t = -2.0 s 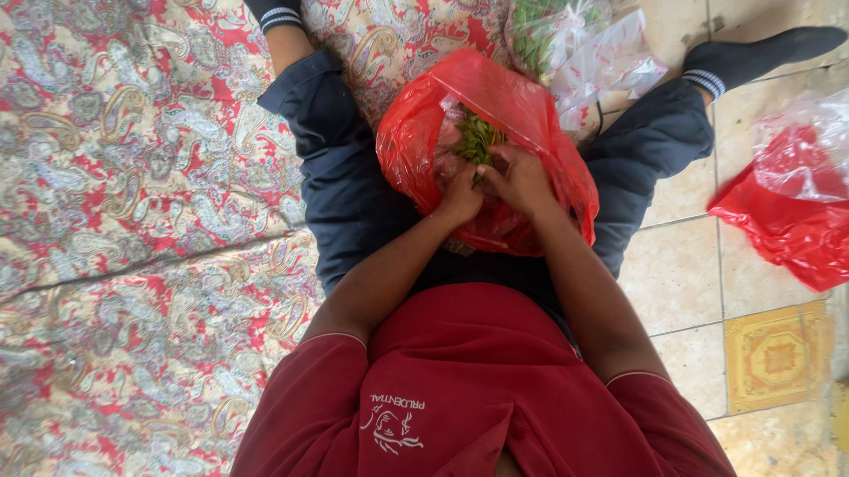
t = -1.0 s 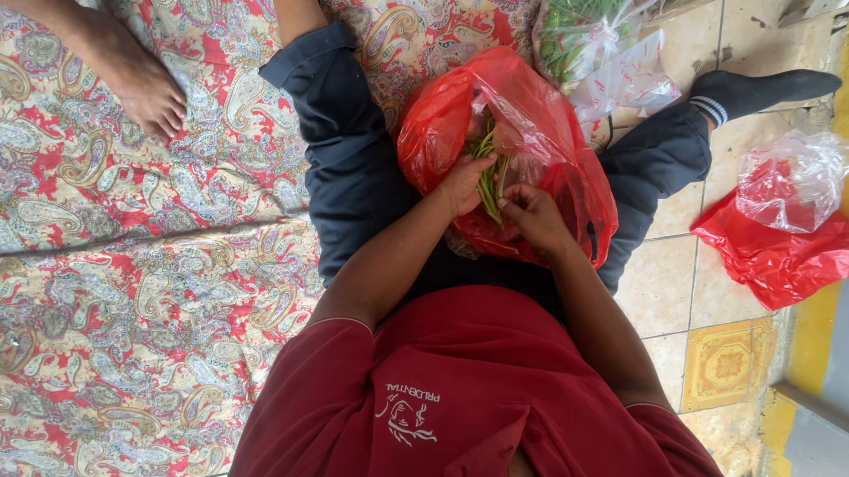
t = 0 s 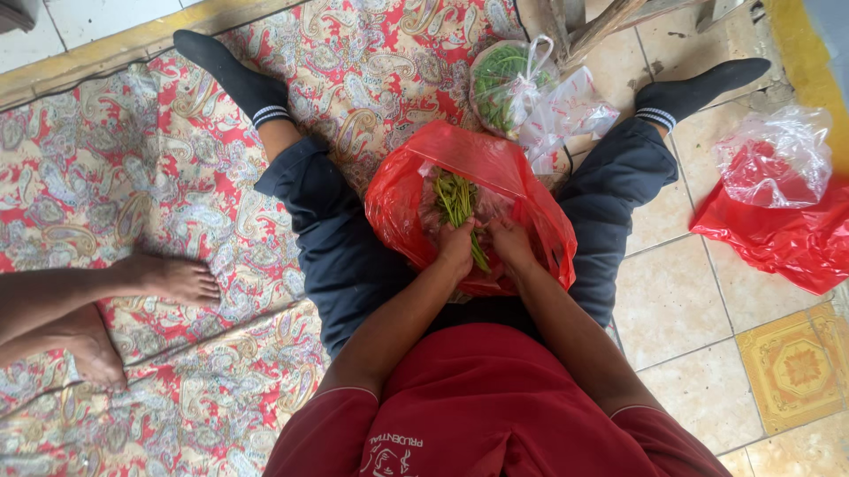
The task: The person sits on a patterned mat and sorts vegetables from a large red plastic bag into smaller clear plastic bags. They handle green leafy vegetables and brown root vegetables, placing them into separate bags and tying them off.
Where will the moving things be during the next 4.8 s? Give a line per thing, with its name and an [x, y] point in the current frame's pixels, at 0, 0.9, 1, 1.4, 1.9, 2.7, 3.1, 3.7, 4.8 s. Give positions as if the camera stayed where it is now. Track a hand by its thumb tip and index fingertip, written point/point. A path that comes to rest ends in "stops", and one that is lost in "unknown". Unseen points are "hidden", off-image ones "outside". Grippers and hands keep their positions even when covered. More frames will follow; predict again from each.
bunch of green vegetable stems: [460, 212] [447, 209] [448, 210] [448, 209] [442, 212] [449, 213] [453, 215] [456, 215] [457, 200]
left hand: [472, 217]/[475, 218] [453, 198]/[459, 194] [454, 199]/[460, 197] [455, 203]/[461, 199] [450, 214]/[454, 211] [455, 211]/[465, 210] [458, 213]/[468, 210] [451, 211]/[466, 208] [466, 214]/[475, 214]
right hand: [491, 218]/[484, 220] [474, 222]/[479, 215] [478, 211]/[483, 210] [486, 217]/[490, 217] [472, 185]/[477, 179] [466, 224]/[466, 220] [469, 225]/[468, 233] [476, 222]/[475, 228] [464, 235]/[471, 227]

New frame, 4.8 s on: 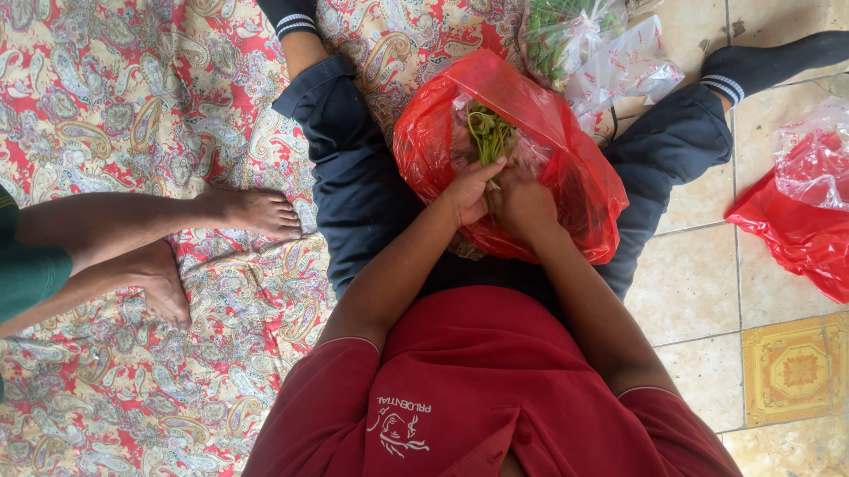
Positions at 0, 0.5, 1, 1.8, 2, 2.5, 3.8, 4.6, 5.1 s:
large red plastic bag: [509, 156] [526, 152] [518, 156] [501, 151] [504, 154] [504, 159] [496, 178] [510, 162] [493, 163]
bunch of green vegetable stems: [490, 146] [468, 129] [487, 134] [557, 173] [574, 167] [552, 187] stops
left hand: [496, 163]/[506, 163] [461, 130]/[452, 121] [484, 174]/[480, 158] [431, 169]/[440, 143] [444, 146]/[440, 110] [420, 151]/[427, 119] [406, 148]/[411, 135] [423, 127]/[436, 135] [400, 130]/[414, 128]
right hand: [492, 186]/[501, 177] [601, 153]/[598, 156] [525, 170]/[518, 168] [540, 178]/[566, 162] [521, 179]/[516, 151] [575, 150]/[589, 124] [485, 234]/[486, 223] [572, 186]/[573, 174] [515, 149]/[519, 133]

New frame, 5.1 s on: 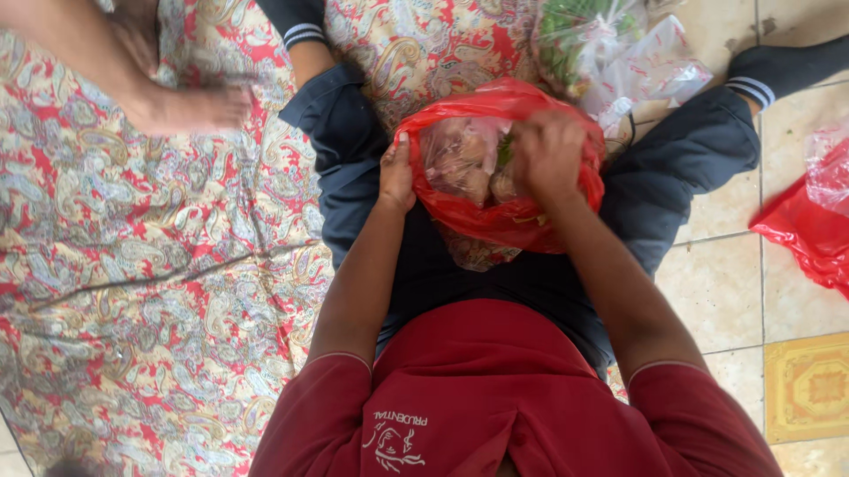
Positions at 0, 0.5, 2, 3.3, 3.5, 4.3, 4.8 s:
clear bag of pale round items: [458, 159] [471, 144] [504, 146] [509, 123] [481, 36] [471, 42] [471, 42]
clear bag of brown round vegetables: hidden hidden [448, 156] [461, 153] [473, 162] [476, 167] [446, 159]
left hand: [403, 134]/[417, 132] [410, 135]/[427, 128] [413, 128]/[427, 120] [449, 157]/[450, 134] [451, 166]/[456, 143] [457, 169]/[460, 154] [431, 160]/[432, 158]
right hand: [519, 151]/[523, 135] [439, 169]/[442, 160] [539, 141]/[548, 138] [562, 51]/[572, 37] outside [485, 205]/[490, 197] [486, 221]/[487, 184]

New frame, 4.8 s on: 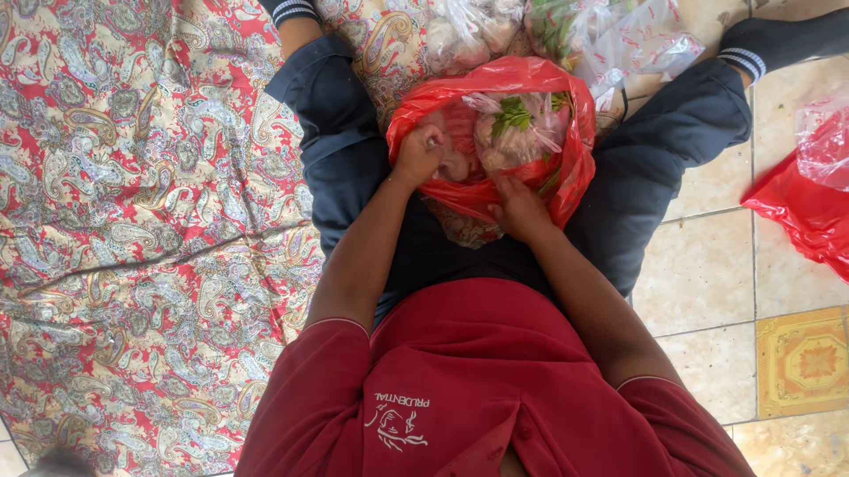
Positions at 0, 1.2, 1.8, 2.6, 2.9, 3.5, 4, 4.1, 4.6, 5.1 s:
large red plastic bag: [494, 143] [509, 139] [509, 139] [509, 139] [509, 139] [511, 136] [514, 133] [514, 133] [510, 143] [511, 137]
clear bag of brown round vegetables: [451, 146] [464, 142] [474, 149] [466, 151] [469, 149] [458, 150] [459, 142] [454, 142] [464, 153] [455, 159]
left hand: [436, 146]/[438, 144] [447, 161]/[460, 129] [466, 160]/[467, 157] [456, 153]/[435, 152] [427, 139]/[422, 133] [432, 112]/[437, 105] [461, 143]/[447, 122] [446, 144]/[430, 108] [396, 138]/[401, 123] [408, 121]/[405, 107]
right hand: [491, 208]/[492, 171] [459, 158]/[462, 148] [486, 151]/[486, 149] [479, 148]/[485, 144] [514, 111]/[512, 117] [502, 231]/[506, 206] [474, 161]/[479, 155] [474, 157]/[476, 150] [516, 179]/[522, 149] [473, 197]/[489, 159]

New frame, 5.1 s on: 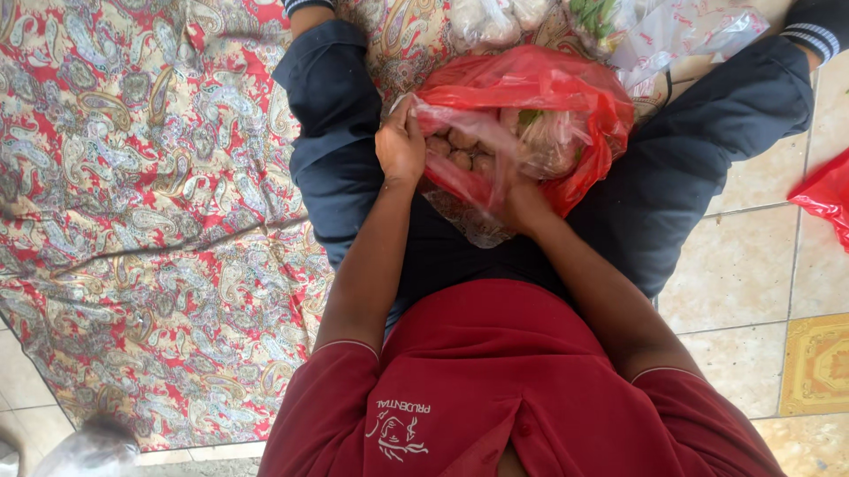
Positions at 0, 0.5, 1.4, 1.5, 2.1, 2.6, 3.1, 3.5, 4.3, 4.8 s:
clear bag of brown round vegetables: [462, 150] [456, 138] [462, 128] [461, 130] [461, 124] [468, 126] [466, 127] [472, 130] [452, 129] [451, 134]
left hand: [410, 111]/[408, 95] [416, 112]/[410, 102] [461, 143]/[462, 115] [444, 139]/[433, 102] [414, 118]/[423, 87] [452, 122]/[447, 102] [424, 131]/[429, 93] [418, 121]/[418, 89] [517, 223]/[538, 182] [519, 213]/[530, 187]
right hand: [481, 190]/[498, 150] [477, 159]/[493, 114] [486, 150]/[486, 125] [481, 150]/[479, 126] [505, 150]/[509, 102] [494, 147]/[497, 120] [497, 159]/[493, 125] [516, 201]/[523, 189] [583, 112]/[589, 85] [538, 182]/[540, 162]

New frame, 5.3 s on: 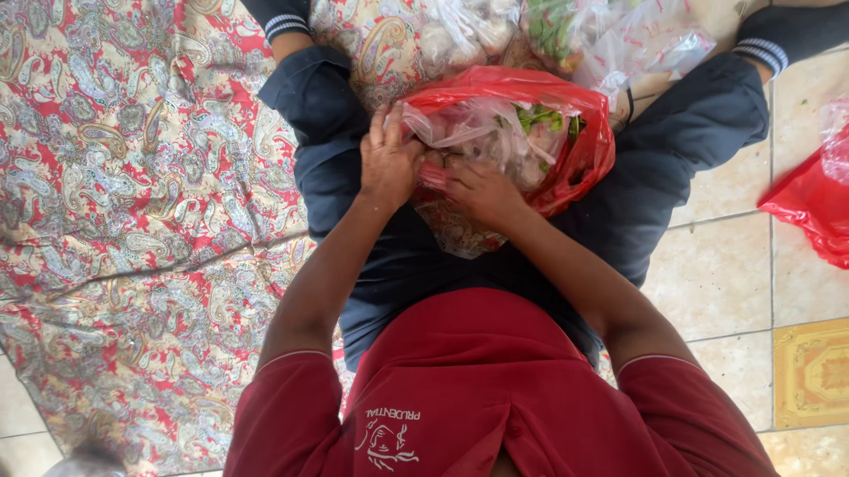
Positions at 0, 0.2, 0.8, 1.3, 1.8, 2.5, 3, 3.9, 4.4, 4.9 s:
large red plastic bag: [507, 142] [505, 130] [493, 115] [494, 126] [493, 128] [493, 134] [505, 119] [510, 120] [508, 129] [508, 129]
clear bag of brown round vegetables: [448, 146] [448, 132] [452, 136] [447, 136] [435, 132] [421, 132] [422, 129] [427, 140] stops
knotted clear bag of large tan lumps: [531, 151] [531, 151] [531, 151] [531, 151] [531, 151] [527, 151] [530, 132] [529, 129] [541, 122] [552, 143]
left hand: [419, 157]/[421, 140] [406, 154]/[410, 111] [403, 153]/[405, 107] [402, 154]/[391, 96] [395, 131]/[379, 86] [507, 142]/[497, 122] [503, 163]/[503, 135] [496, 173]/[501, 162] [523, 151]/[529, 136] [508, 194]/[522, 160]
right hand: [461, 192]/[457, 180] [480, 160]/[459, 105] [488, 178]/[478, 134] [548, 175]/[554, 161] [532, 175]/[536, 164] [526, 183]/[525, 179] [578, 98]/[585, 73] [571, 74]/[571, 71] [542, 171]/[551, 143] [537, 176]/[540, 154]

